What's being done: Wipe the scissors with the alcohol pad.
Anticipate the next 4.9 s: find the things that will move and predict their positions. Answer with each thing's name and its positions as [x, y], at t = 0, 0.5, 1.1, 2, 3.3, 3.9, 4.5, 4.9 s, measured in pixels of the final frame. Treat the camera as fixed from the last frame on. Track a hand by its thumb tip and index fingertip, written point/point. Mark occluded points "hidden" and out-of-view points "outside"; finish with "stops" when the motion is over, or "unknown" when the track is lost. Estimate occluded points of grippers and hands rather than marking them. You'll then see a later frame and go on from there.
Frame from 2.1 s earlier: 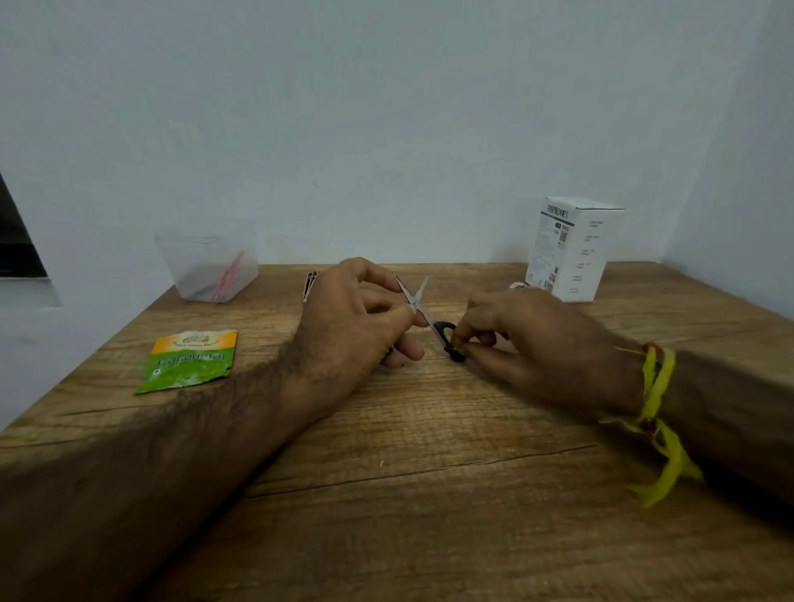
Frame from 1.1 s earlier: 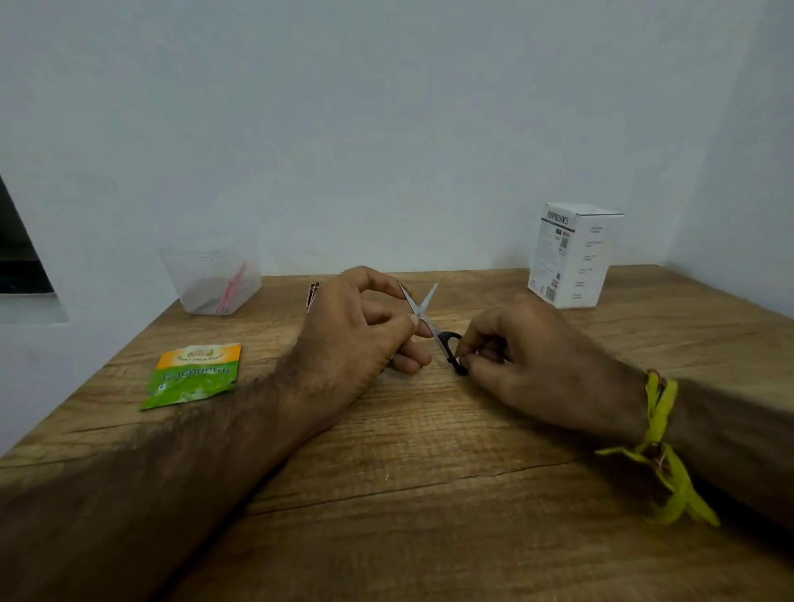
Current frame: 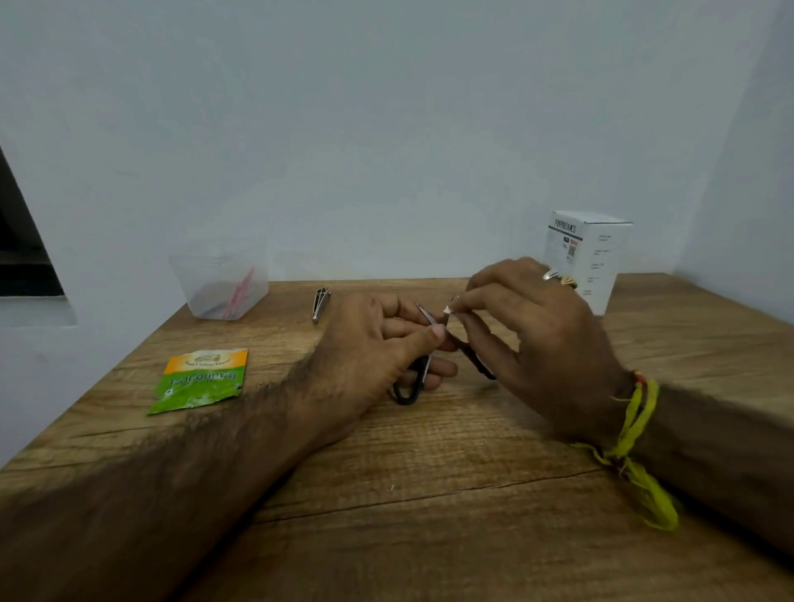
small black-handled scissors: [438, 330] [442, 333] [445, 334] [442, 334] [443, 338] [444, 339] [424, 320] [432, 329]
small white alcohol pad: [448, 310] [449, 316] [449, 320] [447, 315] [470, 288] [450, 310] [467, 292] [444, 327]
left hand: [443, 332]/[437, 330] [448, 343]/[441, 321] [452, 351]/[443, 326] [451, 348]/[439, 319] [447, 349]/[440, 322] [450, 348]/[442, 320] [418, 300]/[415, 317] [427, 323]/[409, 314]
right hand: [466, 309]/[464, 306] [460, 321]/[462, 319] [461, 315]/[465, 314] [459, 325]/[455, 320] [482, 292]/[478, 289] [462, 314]/[456, 311] [483, 299]/[478, 293] [458, 335]/[451, 331]

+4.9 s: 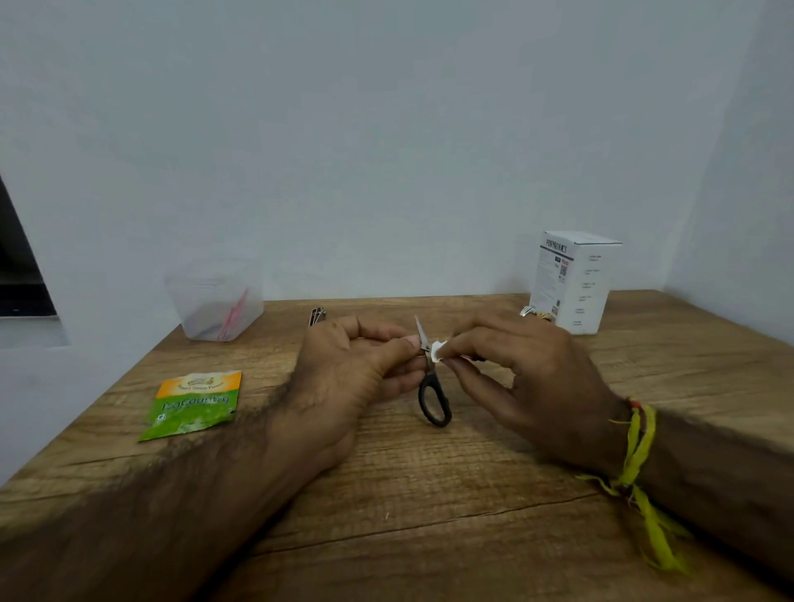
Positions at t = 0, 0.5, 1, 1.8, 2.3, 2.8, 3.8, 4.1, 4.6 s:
small white alcohol pad: [438, 350] [433, 357] [432, 358] [433, 358] [438, 365] [439, 369] [431, 379] [426, 384] [423, 397]
left hand: [422, 346]/[403, 337] [424, 352]/[423, 339] [423, 348]/[423, 331] [427, 347]/[422, 323] [425, 350]/[419, 321] [415, 348]/[416, 328] [424, 357]/[418, 338] stops
right hand: [452, 357]/[445, 354] [448, 366]/[445, 362] [453, 363]/[446, 359] [451, 354]/[445, 353] [453, 368]/[444, 366] [455, 367]/[449, 366] [448, 388]/[438, 381] [439, 389]/[433, 383] [436, 405]/[432, 398]

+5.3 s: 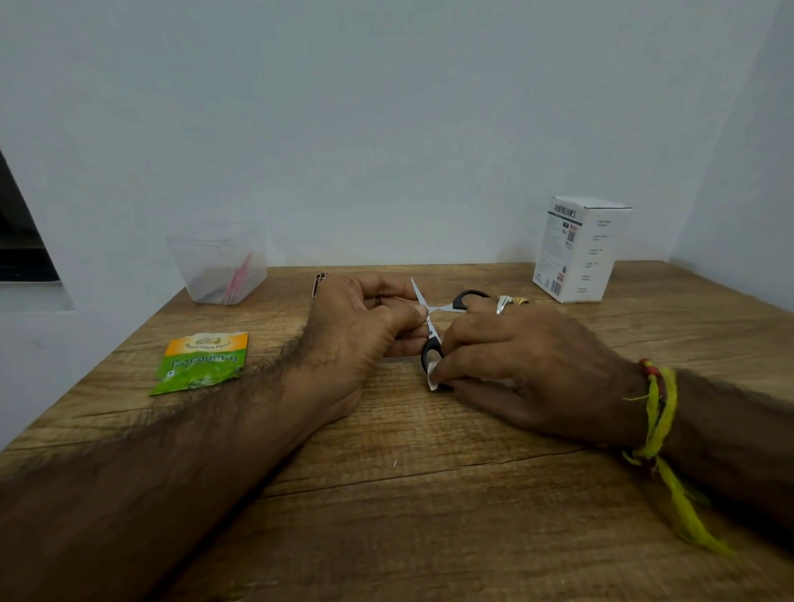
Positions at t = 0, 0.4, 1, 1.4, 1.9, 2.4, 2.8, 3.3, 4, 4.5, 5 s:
small white alcohol pad: [432, 376] [446, 378] [448, 364] [443, 356] [442, 350] [431, 337] [434, 336] [422, 344] [438, 337] [429, 325] [432, 319]
right hand: [454, 381]/[439, 380] [467, 387]/[451, 381] [464, 370]/[454, 366] [460, 362]/[452, 358] [459, 353]/[453, 349] [450, 344]/[443, 337] [449, 344]/[439, 337] [439, 352]/[429, 345] [456, 346]/[451, 340] [449, 336]/[431, 323] [453, 330]/[437, 321]

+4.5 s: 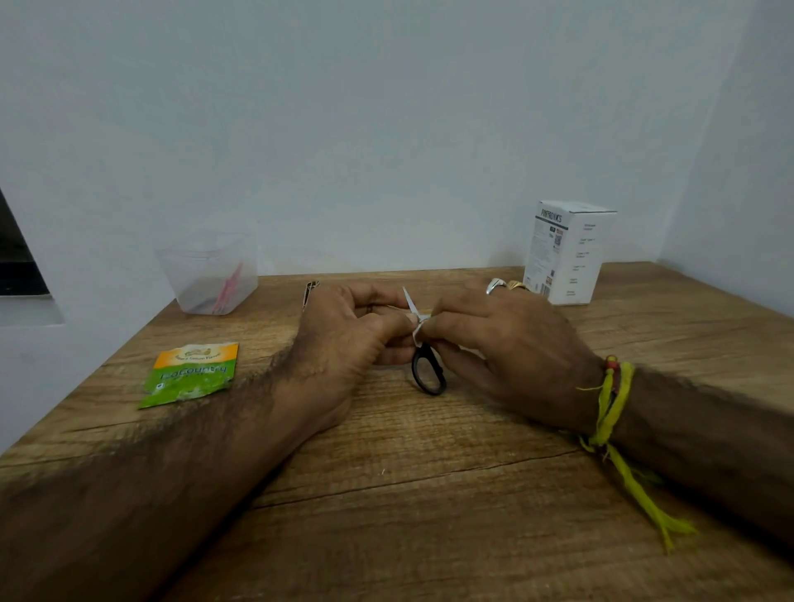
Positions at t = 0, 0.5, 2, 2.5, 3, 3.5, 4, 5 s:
small black-handled scissors: [418, 323] [422, 323] [425, 299] [418, 300] [416, 295] [414, 305] [408, 309] [407, 309]
small white alcohol pad: [418, 331] [421, 326] [452, 301] [451, 302] [440, 301] [440, 297] [436, 303] [444, 309]
left hand: [415, 322]/[412, 309] [410, 319]/[418, 307] [442, 340]/[431, 276] [412, 319]/[397, 287] [413, 312]/[381, 263] [417, 314]/[391, 273] [415, 319]/[389, 276] [410, 320]/[405, 292]
right hand: [439, 342]/[421, 330] [443, 336]/[427, 328] [463, 303]/[457, 299] [456, 303]/[451, 306] [446, 299]/[439, 299] [450, 297]/[437, 299] [446, 301]/[436, 301] [444, 303]/[445, 309]

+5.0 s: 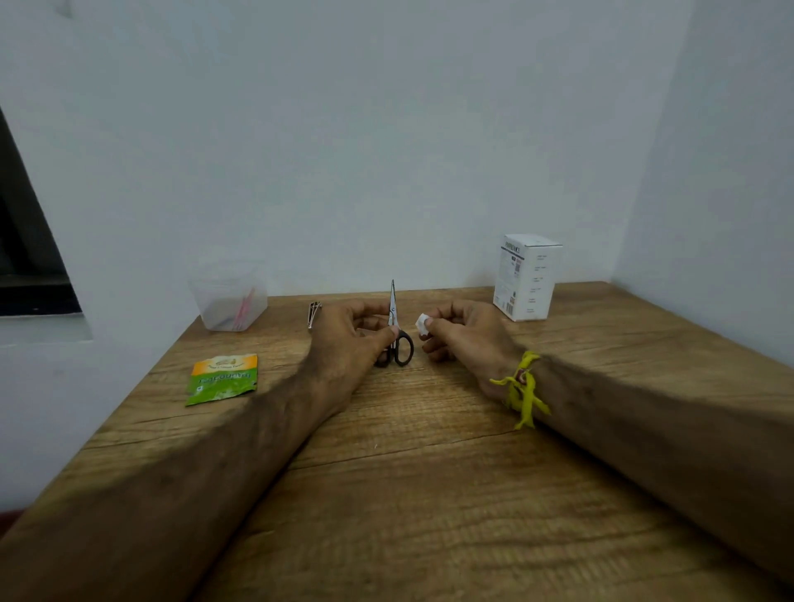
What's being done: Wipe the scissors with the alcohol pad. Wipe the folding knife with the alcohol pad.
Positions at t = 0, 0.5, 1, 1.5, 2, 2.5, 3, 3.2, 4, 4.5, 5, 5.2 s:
small black-handled scissors: [393, 325] [349, 307] [216, 232] [225, 293] [226, 303] stops
small white alcohol pad: [423, 325] [388, 297] [369, 288] [370, 288] [386, 285] [396, 279] [379, 291] [375, 287] [366, 287] stops
silver and yellow nail clipper (folding knife): [313, 314] [313, 314] [313, 314] [313, 314] [321, 303] [342, 294] [345, 305] [343, 312] [352, 303] stops
left hand: [396, 334]/[391, 312] [343, 303]/[337, 290] [211, 245]/[208, 230] [231, 259]/[210, 254] [330, 314]/[307, 310] [341, 313]/[324, 308] [352, 316]/[349, 302] [358, 316]/[359, 312] [367, 314]/[365, 298] [366, 315]/[374, 303] stops
right hand: [423, 320]/[424, 325] [388, 292]/[388, 296] [372, 290]/[372, 293] [373, 289]/[373, 293] [388, 282]/[385, 289] [397, 281]/[397, 281] [378, 292]/[381, 294] [377, 291]/[378, 293] [371, 292]/[370, 290] [374, 287]/[373, 284] stops

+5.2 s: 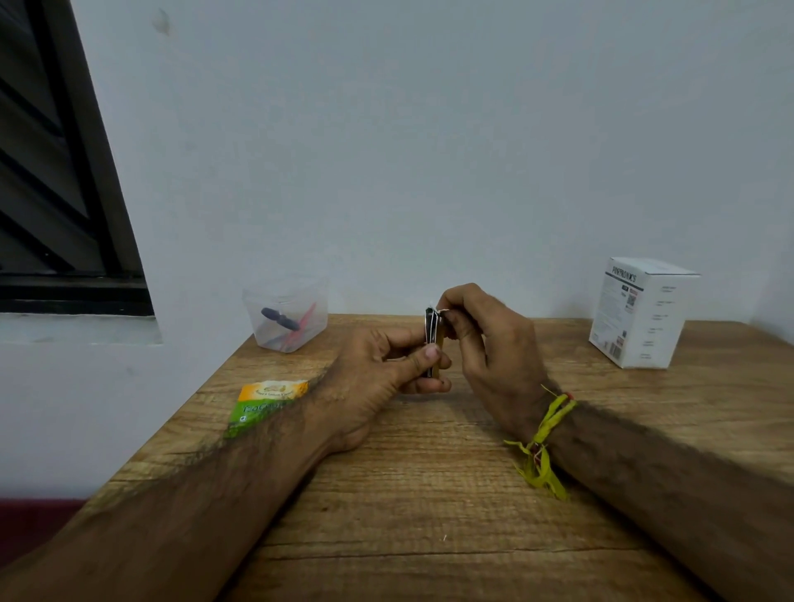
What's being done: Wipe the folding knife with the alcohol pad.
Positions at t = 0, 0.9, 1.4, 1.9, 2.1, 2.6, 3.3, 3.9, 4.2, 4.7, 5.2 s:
small white alcohol pad: [442, 312] [447, 310] [424, 326] [428, 318] [425, 324] [428, 329] [430, 325] [434, 328] [426, 339] [425, 342] [423, 349]
left hand: [437, 353]/[448, 334] [429, 345]/[448, 339] [423, 345]/[440, 343] [425, 346]/[444, 346] [426, 347]/[446, 347] [423, 345]/[443, 347] [425, 347]/[444, 352] [426, 346]/[443, 348] [427, 344]/[443, 347] [427, 342]/[443, 345] [419, 338]/[440, 339]
right hand: [454, 312]/[444, 312] [460, 313]/[451, 309] [437, 326]/[432, 325] [440, 320]/[437, 316] [439, 323]/[436, 319] [443, 328]/[438, 322] [443, 330]/[441, 328] [442, 334]/[439, 332] [442, 339]/[438, 338] [441, 340]/[439, 339] [437, 347]/[436, 344]

